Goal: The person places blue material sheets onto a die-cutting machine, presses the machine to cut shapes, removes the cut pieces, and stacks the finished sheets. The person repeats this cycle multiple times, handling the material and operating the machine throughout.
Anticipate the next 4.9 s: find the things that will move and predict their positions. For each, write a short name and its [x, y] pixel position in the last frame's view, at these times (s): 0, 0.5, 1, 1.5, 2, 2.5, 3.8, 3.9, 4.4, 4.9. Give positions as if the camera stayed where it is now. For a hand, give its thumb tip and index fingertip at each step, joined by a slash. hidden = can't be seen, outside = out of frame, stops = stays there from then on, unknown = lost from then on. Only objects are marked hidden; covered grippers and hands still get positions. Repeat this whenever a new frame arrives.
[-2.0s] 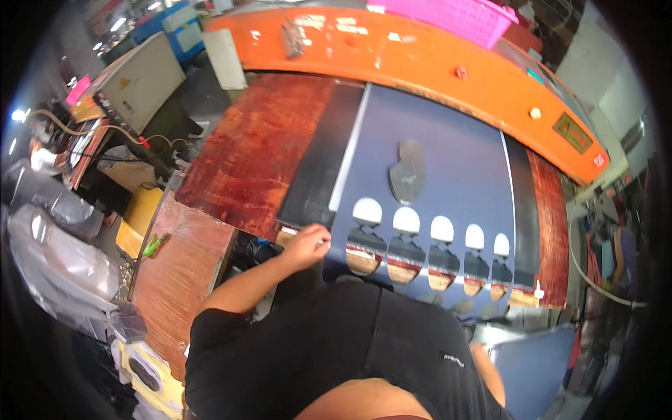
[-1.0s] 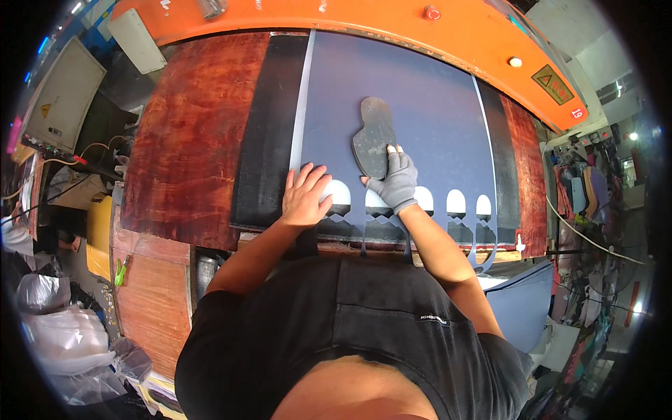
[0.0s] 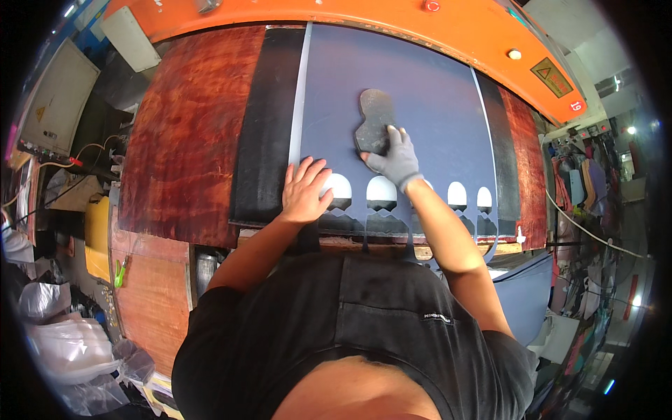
sole-shaped metal cutting die: [375, 126] [399, 123] [414, 132] [409, 130] [399, 138] stops
sliding wooden press table with cutting mat: [194, 136] [194, 136] [194, 136] [194, 136] [194, 136] [196, 144] [186, 234] [180, 229] [192, 276] [206, 338]
left hand: [330, 191]/[328, 172] [328, 190]/[327, 173] [326, 190]/[326, 173] [326, 190]/[325, 174] [321, 191]/[322, 173] [291, 230]/[283, 231] [271, 206]/[261, 211] [269, 197]/[259, 204] [270, 268]/[263, 273] [275, 334]/[270, 335]
right hand: [365, 157]/[392, 125] [395, 115]/[404, 106] [400, 143]/[419, 121] [398, 143]/[417, 122] [442, 207]/[448, 202] [427, 236]/[432, 231] [481, 209]/[481, 209] [483, 209]/[483, 209] [480, 258]/[477, 259] [472, 306]/[468, 305]

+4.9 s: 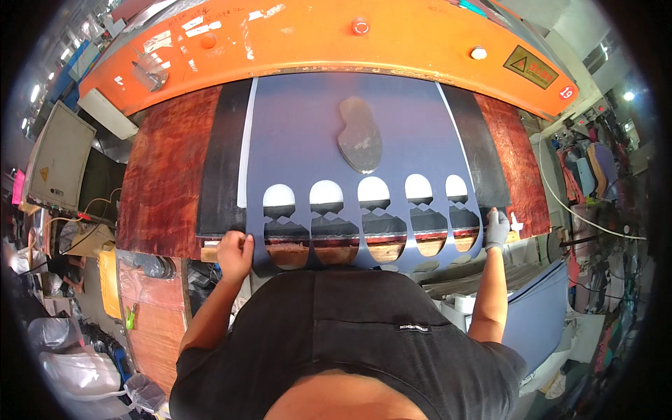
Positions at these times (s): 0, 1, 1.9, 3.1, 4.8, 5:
sole-shaped metal cutting die: [359, 135] [406, 159] [406, 169] [388, 93] [388, 93] [388, 115]
sliding wooden press table with cutting mat: [168, 176] [166, 191] [166, 191] [176, 122] [164, 144] [158, 157]
left hand: [249, 239]/[243, 242] [324, 221]/[319, 194] [321, 222]/[316, 195] [240, 173]/[234, 171] [236, 187]/[229, 199] [234, 222]/[228, 234]
right hand: [491, 209]/[487, 215] [390, 174]/[407, 145] [405, 213]/[426, 181] [466, 166]/[473, 159] [435, 144]/[446, 133] [376, 140]/[396, 115]

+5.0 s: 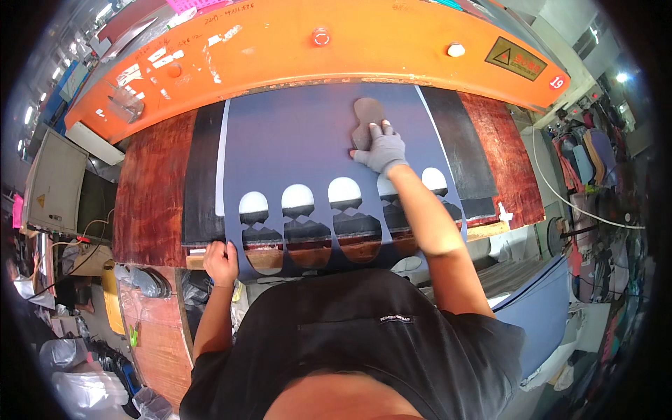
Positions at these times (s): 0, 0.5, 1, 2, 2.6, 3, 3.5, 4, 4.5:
sole-shaped metal cutting die: [369, 126] [411, 152] [420, 159] hidden hidden hidden [404, 110] [444, 156] [480, 204]
blue sheet with cutouts: [336, 168] [336, 168] [336, 168] [336, 168] [336, 168] [336, 168] [336, 168] [336, 168] [335, 190]
sliding wooden press table with cutting mat: [153, 191] [156, 212] [153, 212] [156, 146] [160, 121] [159, 135] [149, 180] [145, 214] [151, 229]
left hand: [229, 243]/[225, 254] [231, 281]/[229, 290] [230, 280]/[228, 289] [224, 140]/[219, 150] [220, 123]/[215, 131] [222, 130]/[217, 138] [220, 227]/[217, 237] [228, 292]/[226, 299] [230, 284]/[232, 288]
right hand: [357, 152]/[377, 123] [399, 163]/[415, 137] [441, 168]/[455, 158] [460, 67]/[457, 71] [425, 111]/[428, 117] [431, 120]/[434, 125] [401, 139]/[422, 118] [440, 164]/[447, 151] [453, 239]/[464, 228]

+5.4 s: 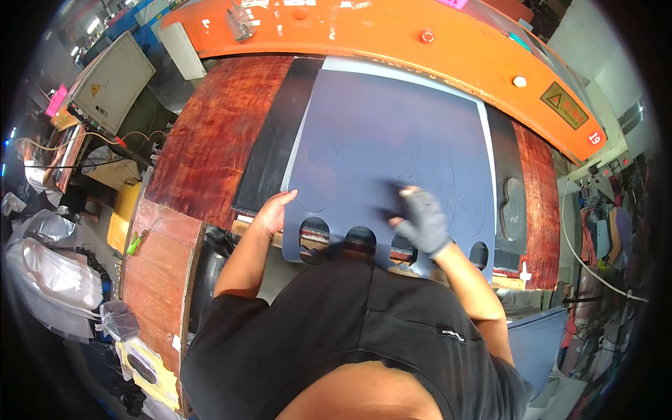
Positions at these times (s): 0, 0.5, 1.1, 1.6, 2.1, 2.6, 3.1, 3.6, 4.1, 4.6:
blue sheet with cutouts: [388, 173] [399, 173] [400, 173] [395, 172] [408, 170] [408, 165] [420, 165] [424, 163] [415, 167] [406, 166]
bunch of blue cut sole pieces: hidden [358, 122] [354, 190] [444, 114] [409, 193] [476, 137] [450, 200] [491, 185] [491, 202] [529, 146]
left hand: [294, 188]/[307, 193] [299, 197]/[308, 200] [341, 189]/[343, 194] [342, 193]/[331, 175] [393, 191]/[400, 204] [410, 217]/[407, 216] [441, 206]/[442, 216] [463, 221]/[447, 228] [469, 201]/[470, 212] [450, 142]/[454, 165]
right hand: [397, 224]/[407, 196] [372, 121]/[374, 129] [363, 219]/[359, 195] [445, 123]/[443, 127] [408, 234]/[413, 206] [472, 180]/[475, 164] [448, 229]/[458, 207] [489, 218]/[492, 203] [472, 229]/[482, 215] [530, 142]/[533, 142]

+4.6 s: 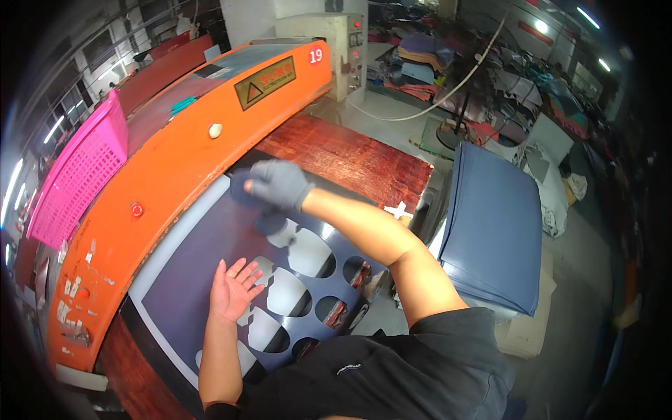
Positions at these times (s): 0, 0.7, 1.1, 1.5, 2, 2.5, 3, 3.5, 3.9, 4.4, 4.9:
sole-shaped metal cutting die: [325, 202] [325, 202] [325, 202] [325, 202] [325, 202] [325, 202] [322, 198] [274, 212] [187, 332] [202, 343] [203, 337]
blue sheet with cutouts: [247, 273] [247, 273] [250, 287] [252, 288] [259, 304] [257, 305] [234, 313] stops
bunch of blue cut sole pieces: [252, 191] [228, 336] [183, 405] [176, 403] [186, 409] stops
left hand: [222, 262]/[247, 262] [214, 330]/[208, 315] [181, 405]/[175, 399] [194, 403]/[183, 401] [248, 414]/[232, 409] [275, 337]/[252, 323] [278, 337]/[255, 324] [325, 375]/[305, 352] [326, 367]/[309, 348] [235, 368]/[220, 360] [228, 367]/[216, 363]
right hand: [252, 182]/[257, 173] [287, 326]/[264, 315] [331, 251]/[325, 232] [347, 247]/[346, 226] [359, 263]/[358, 245] [360, 271]/[360, 253] [324, 216]/[325, 185] [269, 209]/[266, 202] [180, 338]/[182, 309] [231, 345]/[205, 323] [221, 341]/[201, 318]

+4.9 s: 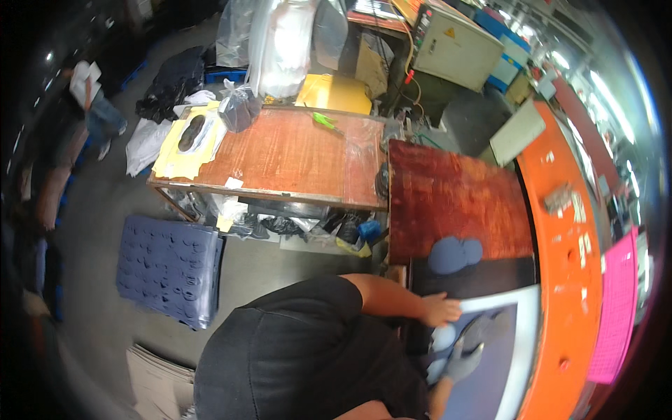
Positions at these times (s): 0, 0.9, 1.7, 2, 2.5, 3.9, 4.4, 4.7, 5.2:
sole-shaped metal cutting die: [475, 334] [482, 333] [483, 320] [485, 314] [486, 332] stops
blue sheet with cutouts: [472, 373] [472, 373] [472, 373] [472, 373] [472, 373] [432, 401] [423, 401] stops
left hand: [442, 326]/[453, 318] [505, 313]/[507, 312] [506, 301]/[510, 299] [498, 323]/[511, 319] [363, 391]/[381, 405] outside outside outside outside
right hand: [458, 341]/[482, 343] [448, 342]/[476, 348] [451, 337]/[468, 346] [332, 397]/[335, 397] [208, 362]/[208, 363] outside outside outside outside

